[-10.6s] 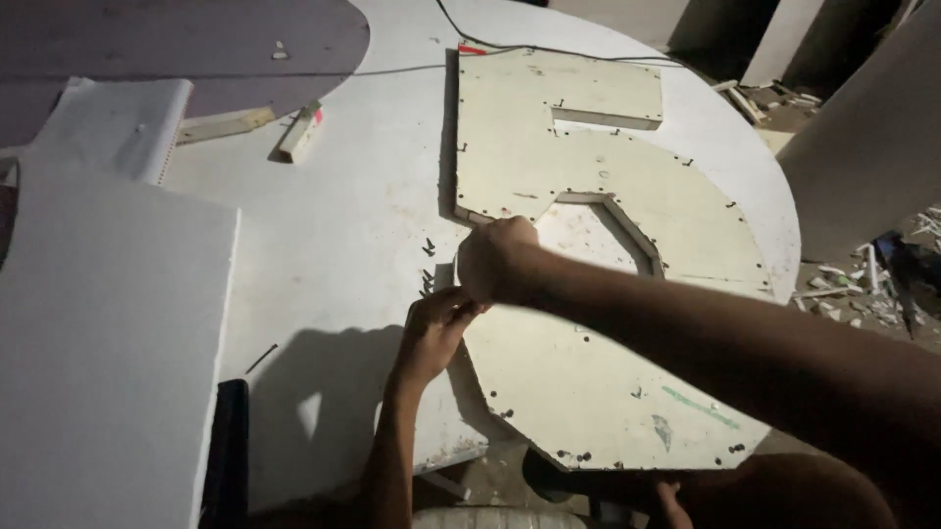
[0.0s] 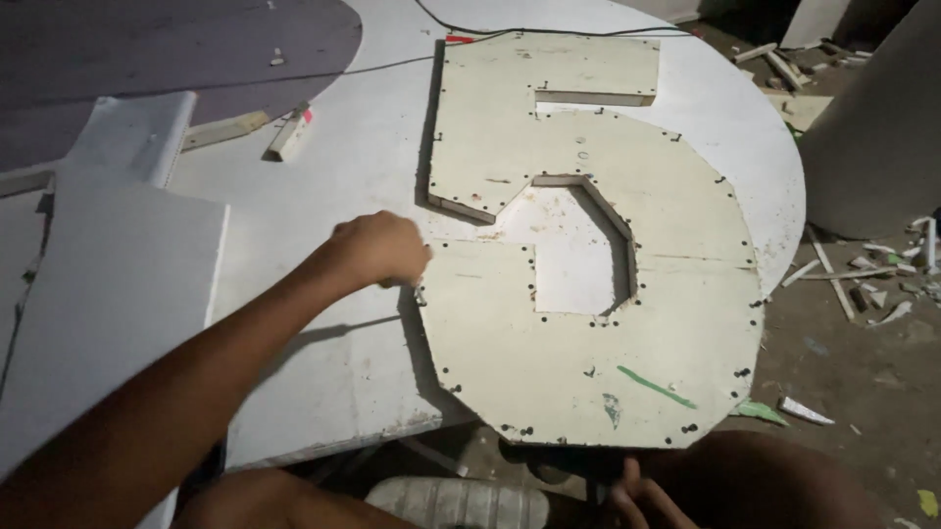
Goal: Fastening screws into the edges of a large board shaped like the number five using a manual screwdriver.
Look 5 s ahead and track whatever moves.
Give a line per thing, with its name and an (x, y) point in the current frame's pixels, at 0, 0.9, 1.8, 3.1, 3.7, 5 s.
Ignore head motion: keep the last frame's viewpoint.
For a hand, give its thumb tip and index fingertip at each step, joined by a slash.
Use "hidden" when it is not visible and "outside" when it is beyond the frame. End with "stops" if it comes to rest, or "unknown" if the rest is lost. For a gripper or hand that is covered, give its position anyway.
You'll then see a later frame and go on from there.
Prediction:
left hand: (405, 264)/(398, 272) (432, 279)/(436, 266) (384, 265)/(424, 259) (436, 289)/(417, 276) (425, 280)/(425, 256) (417, 289)/(425, 275)
right hand: (608, 474)/(604, 507) (428, 259)/(438, 258) (419, 276)/(431, 262) (456, 275)/(457, 267) (445, 265)/(455, 261) (443, 263)/(427, 263)

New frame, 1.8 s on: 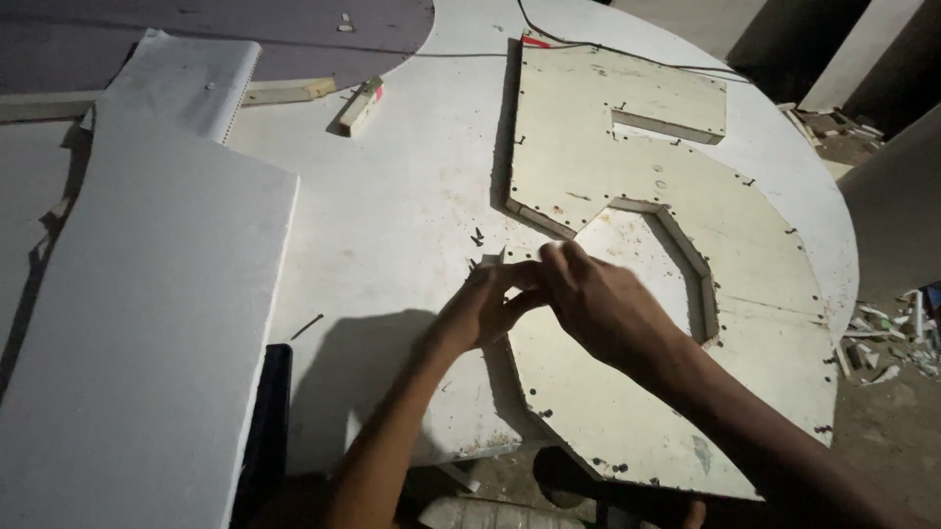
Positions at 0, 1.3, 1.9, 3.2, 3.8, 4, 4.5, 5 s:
left hand: (523, 276)/(558, 274) (558, 307)/(539, 290) (548, 296)/(551, 271) (528, 303)/(539, 290) (545, 301)/(541, 268) (545, 299)/(549, 278) (552, 306)/(545, 261) (549, 311)/(543, 280)
right hand: (550, 292)/(558, 278) (565, 294)/(568, 285) (560, 282)/(570, 279) (560, 280)/(546, 278) (553, 275)/(560, 269) (551, 303)/(549, 272) (549, 292)/(536, 282) (538, 310)/(541, 285)

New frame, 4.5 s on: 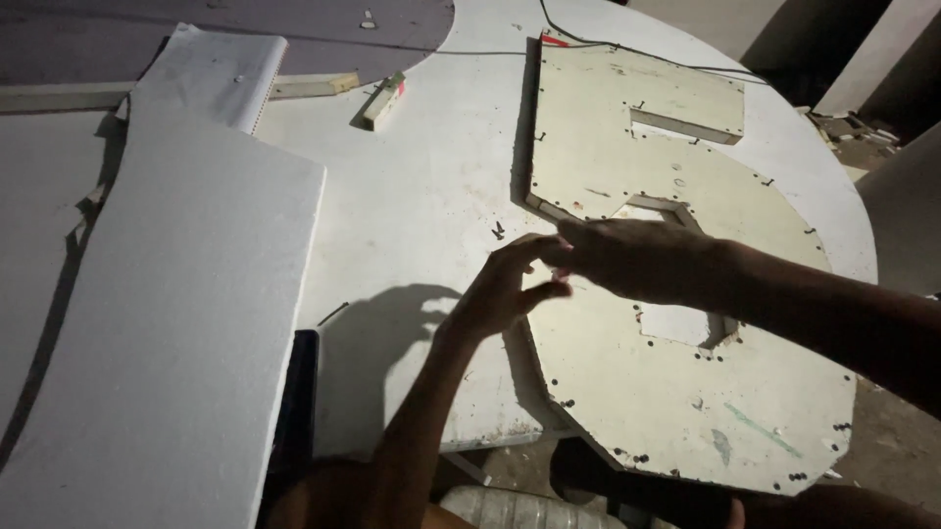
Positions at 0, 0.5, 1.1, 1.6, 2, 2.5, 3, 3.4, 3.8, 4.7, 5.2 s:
large cream number five board: (692, 197) (692, 197) (707, 199) (703, 211) (675, 198) (668, 182) (672, 180) (685, 179) (675, 178) (677, 177) (660, 181)
red-handled screwdriver: (562, 272) (562, 281) (859, 404) (818, 415) (850, 389) (801, 323) (706, 281) (704, 269) (692, 267) (675, 262) (671, 265)
left hand: (577, 294)/(570, 249) (574, 300)/(567, 269) (549, 253)/(538, 231) (546, 260)/(530, 264) (524, 282)/(508, 284) (535, 301)/(539, 276) (544, 291)/(536, 284) (557, 287)/(551, 283) (555, 285)/(548, 285) (541, 288)/(540, 282) (543, 287)/(543, 284)
right hand: (574, 280)/(560, 271) (562, 298)/(566, 274) (832, 411)/(846, 394) (794, 434)/(808, 456) (830, 404)/(828, 403) (804, 340)/(817, 353) (717, 288)/(718, 275) (708, 268)/(711, 255) (700, 265)/(697, 261) (669, 261)/(695, 262) (679, 263)/(707, 255)

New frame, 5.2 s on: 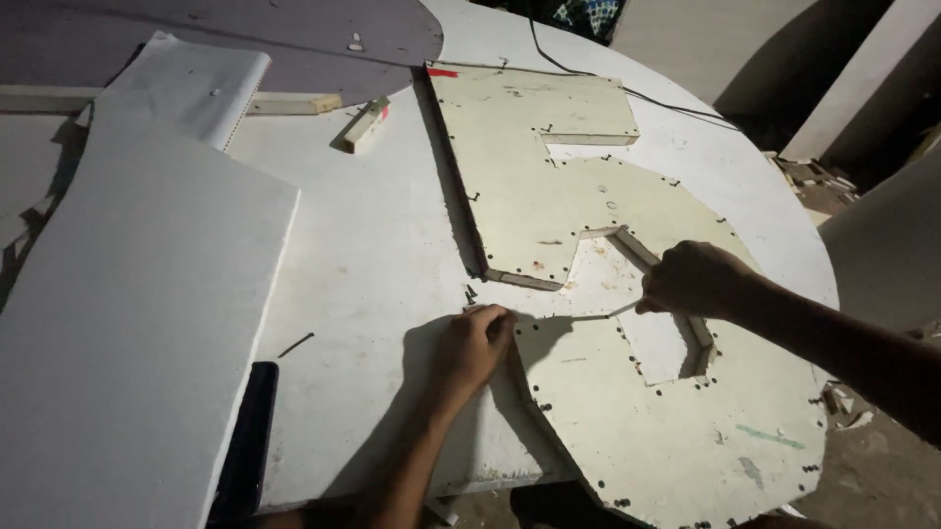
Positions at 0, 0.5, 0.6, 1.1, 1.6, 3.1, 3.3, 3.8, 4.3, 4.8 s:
right hand: (648, 301)/(676, 294) (655, 305)/(682, 303) (649, 301)/(679, 300) (665, 304)/(657, 291) (647, 298)/(678, 307) (648, 287)/(680, 309) (649, 294)/(699, 306) (670, 295)/(657, 277) (639, 298)/(676, 301) (659, 302)/(670, 286)

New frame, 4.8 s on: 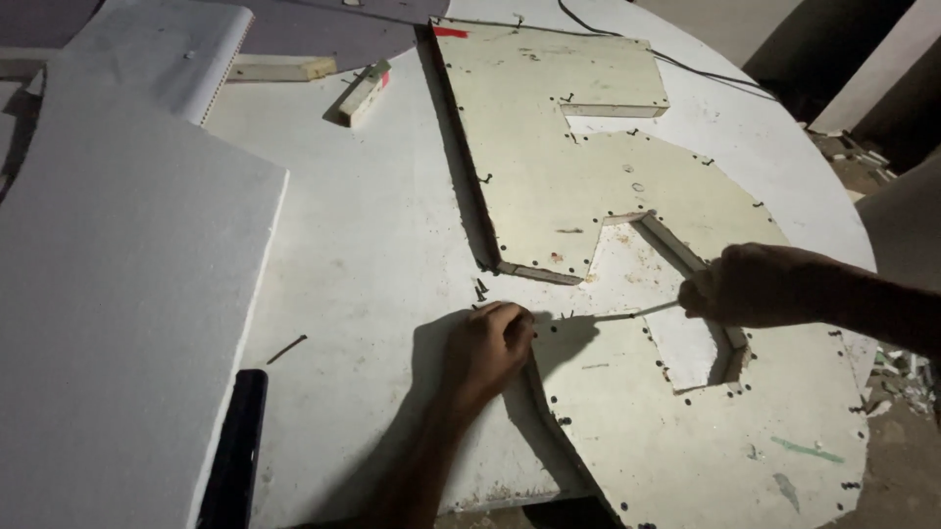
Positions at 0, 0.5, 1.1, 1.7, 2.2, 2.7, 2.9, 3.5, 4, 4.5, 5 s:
red-handled screwdriver: (684, 301) (674, 299) (684, 292) (686, 300) (681, 306) (694, 309) (679, 303) (687, 312) (687, 309) (675, 305) (654, 304)
right hand: (693, 304)/(706, 288) (682, 301)/(706, 291) (680, 284)/(705, 297) (693, 306)/(702, 298) (705, 292)/(710, 308) (688, 300)/(730, 330) (691, 309)/(698, 307) (686, 318)/(719, 320) (687, 309)/(710, 323) (680, 296)/(701, 298) (671, 308)/(672, 295)

